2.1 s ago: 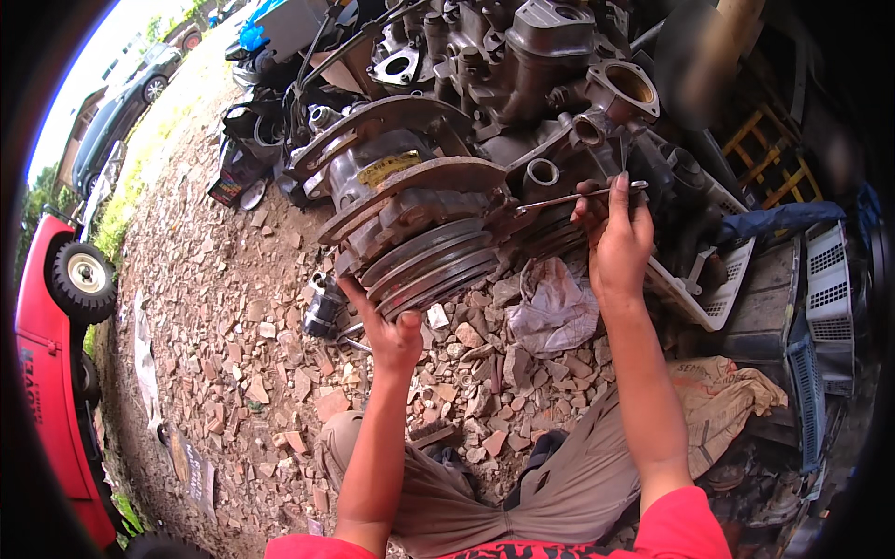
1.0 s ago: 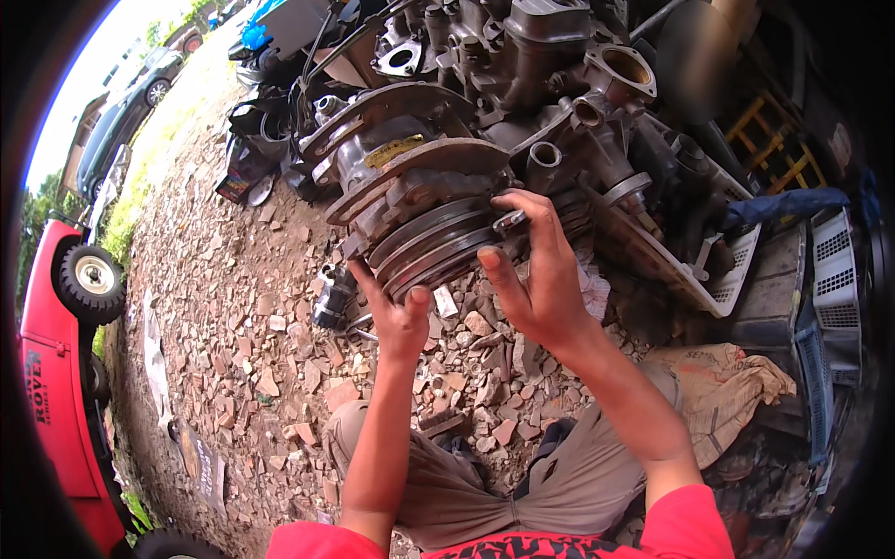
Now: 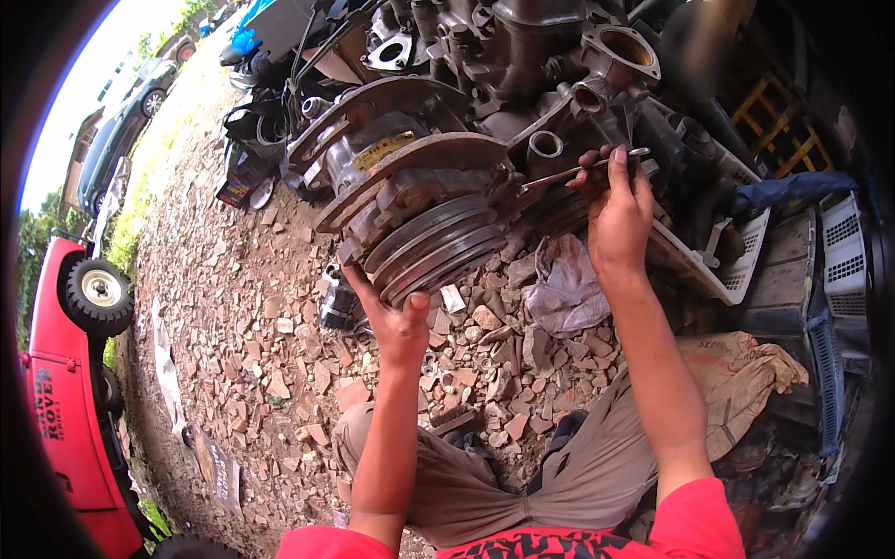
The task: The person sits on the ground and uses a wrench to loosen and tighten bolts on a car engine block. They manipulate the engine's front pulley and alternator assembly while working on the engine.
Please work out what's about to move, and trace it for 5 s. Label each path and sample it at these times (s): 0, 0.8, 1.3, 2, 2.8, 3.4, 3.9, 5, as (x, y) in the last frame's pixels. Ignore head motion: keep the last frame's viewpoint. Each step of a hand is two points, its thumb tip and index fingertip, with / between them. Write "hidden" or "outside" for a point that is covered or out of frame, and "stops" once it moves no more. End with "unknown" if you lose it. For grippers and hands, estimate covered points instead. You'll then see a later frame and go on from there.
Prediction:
metal combination wrench: (580, 169) (495, 224) (518, 237) (571, 169) (570, 170) (575, 169) (575, 166) (527, 230)
left hand: (420, 301)/(348, 241) (411, 304)/(351, 248) (413, 308)/(346, 251) (425, 304)/(353, 254) (426, 300)/(353, 251) (420, 303)/(351, 255) stops
right hand: (623, 152)/(603, 153) (484, 259)/(497, 199) (514, 238)/(506, 214) (614, 148)/(590, 154) (605, 146)/(583, 157) (614, 143)/(593, 151) (601, 151)/(585, 156) (510, 239)/(507, 215)

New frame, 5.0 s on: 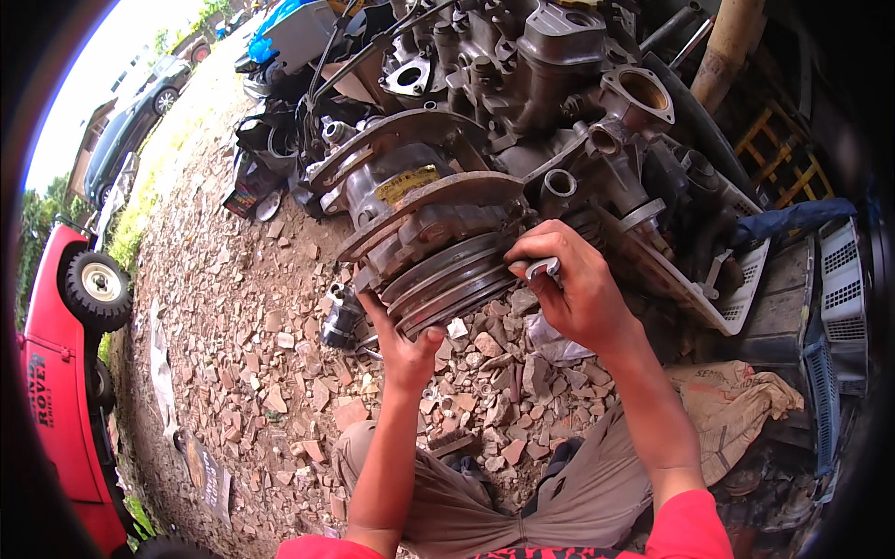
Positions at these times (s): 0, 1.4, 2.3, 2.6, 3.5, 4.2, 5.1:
metal combination wrench: (540, 267) (588, 204) (533, 263) (561, 237) (579, 213) (570, 224) (590, 205)
right hand: (523, 274)/(522, 252) (632, 178)/(605, 192) (510, 278)/(526, 245) (544, 247)/(550, 230) (613, 210)/(589, 202) (552, 233)/(558, 221) (658, 190)/(624, 186)

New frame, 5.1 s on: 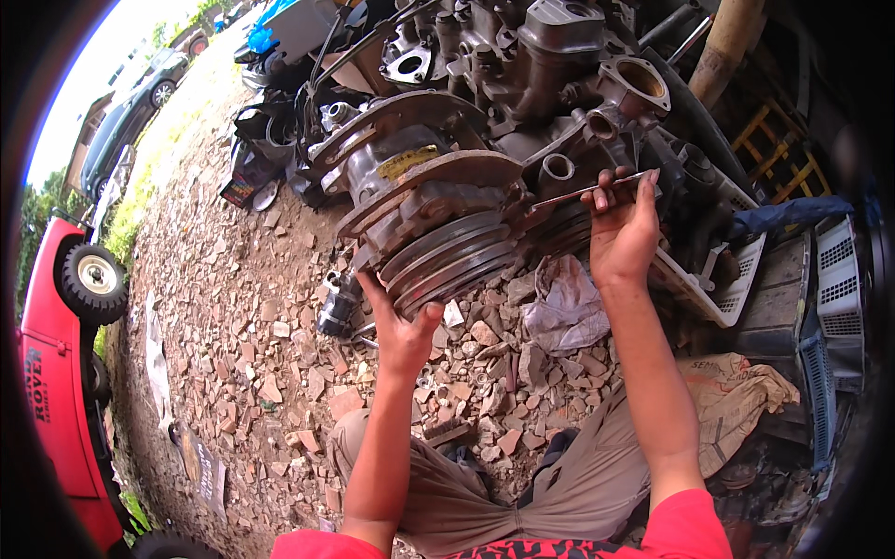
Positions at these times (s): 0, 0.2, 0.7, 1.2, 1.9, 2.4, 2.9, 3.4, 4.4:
metal combination wrench: (587, 191) (586, 186) (573, 196) (549, 225) (589, 190) (519, 249) (569, 215) (574, 203) (571, 200)
right hand: (655, 177)/(621, 173) (656, 173)/(617, 167) (615, 190)/(586, 185) (541, 230)/(537, 231) (659, 171)/(621, 170) (500, 268)/(511, 233) (568, 212)/(566, 207) (630, 173)/(595, 182) (601, 195)/(587, 186)

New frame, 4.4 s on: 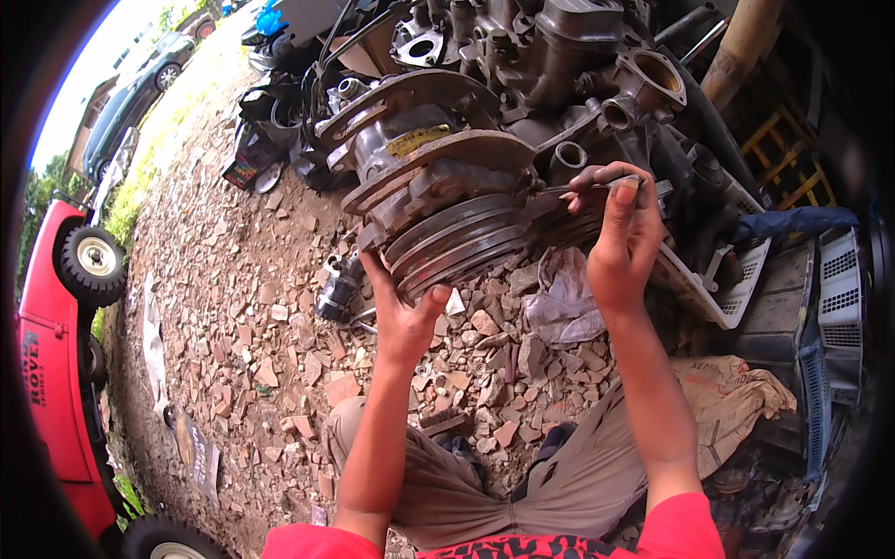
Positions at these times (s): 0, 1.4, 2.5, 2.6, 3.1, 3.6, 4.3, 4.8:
metal combination wrench: (585, 187) (553, 247) (601, 184) (600, 183) (598, 183) (596, 176) (532, 218) (599, 182)
right hand: (616, 184)/(601, 174) (519, 260)/(542, 224) (679, 168)/(648, 167) (678, 169)/(649, 167) (673, 167)/(647, 165) (672, 160)/(635, 157) (514, 227)/(516, 183) (674, 151)/(631, 140)

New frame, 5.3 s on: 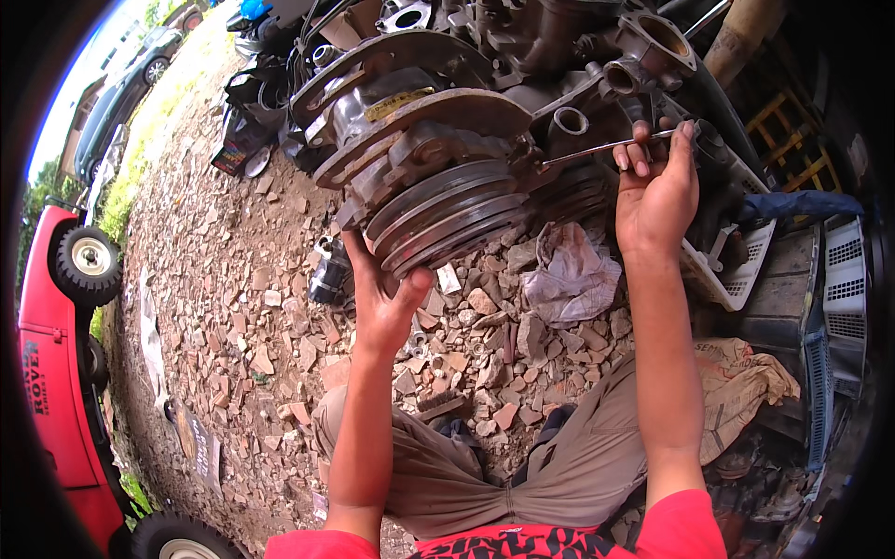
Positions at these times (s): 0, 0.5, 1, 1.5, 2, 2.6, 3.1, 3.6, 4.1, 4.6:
metal combination wrench: (607, 147) (606, 147) (560, 174) (512, 178) (603, 143) (605, 144) (603, 147) (602, 148) (503, 177) (565, 152)
right hand: (689, 128)/(663, 123) (681, 132)/(661, 127) (556, 182)/(558, 158) (495, 201)/(511, 154) (677, 125)/(656, 110) (673, 125)/(654, 111) (671, 124)/(649, 112) (678, 131)/(661, 122) (505, 193)/(507, 147) (570, 151)/(569, 105)

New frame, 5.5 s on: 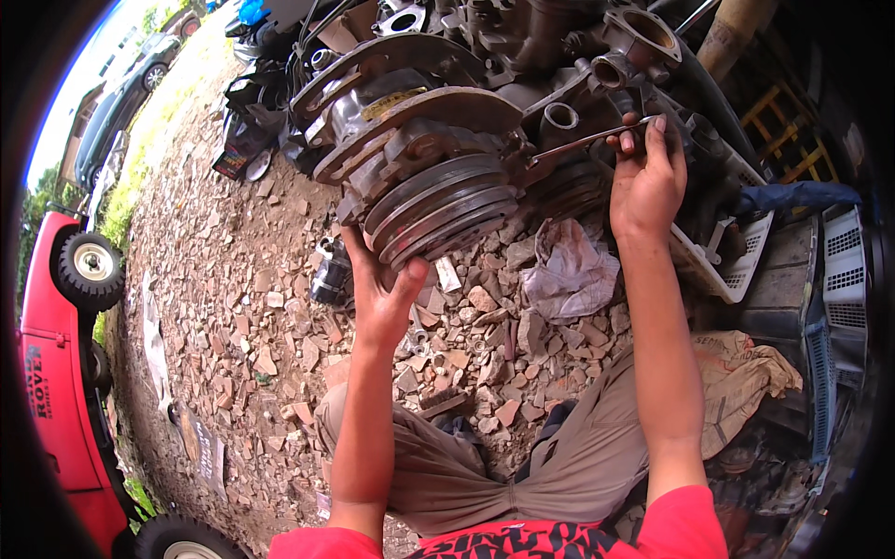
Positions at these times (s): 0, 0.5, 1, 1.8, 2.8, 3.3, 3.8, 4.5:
metal combination wrench: (593, 138) (490, 192) (581, 191) (587, 147) (550, 157) (567, 159) (526, 170) (540, 198)
left hand: (419, 263)/(362, 204) (419, 263)/(361, 204) (420, 263)/(369, 205) (409, 268)/(350, 213) (414, 265)/(361, 207) (415, 268)/(365, 207) (411, 240)/(373, 194) (385, 238)/(374, 192)
right hand: (660, 121)/(648, 111) (494, 199)/(493, 159) (623, 117)/(607, 96) (684, 121)/(655, 125) (599, 113)/(567, 139) (585, 113)/(576, 163) (511, 187)/(533, 208) (563, 160)/(543, 152)

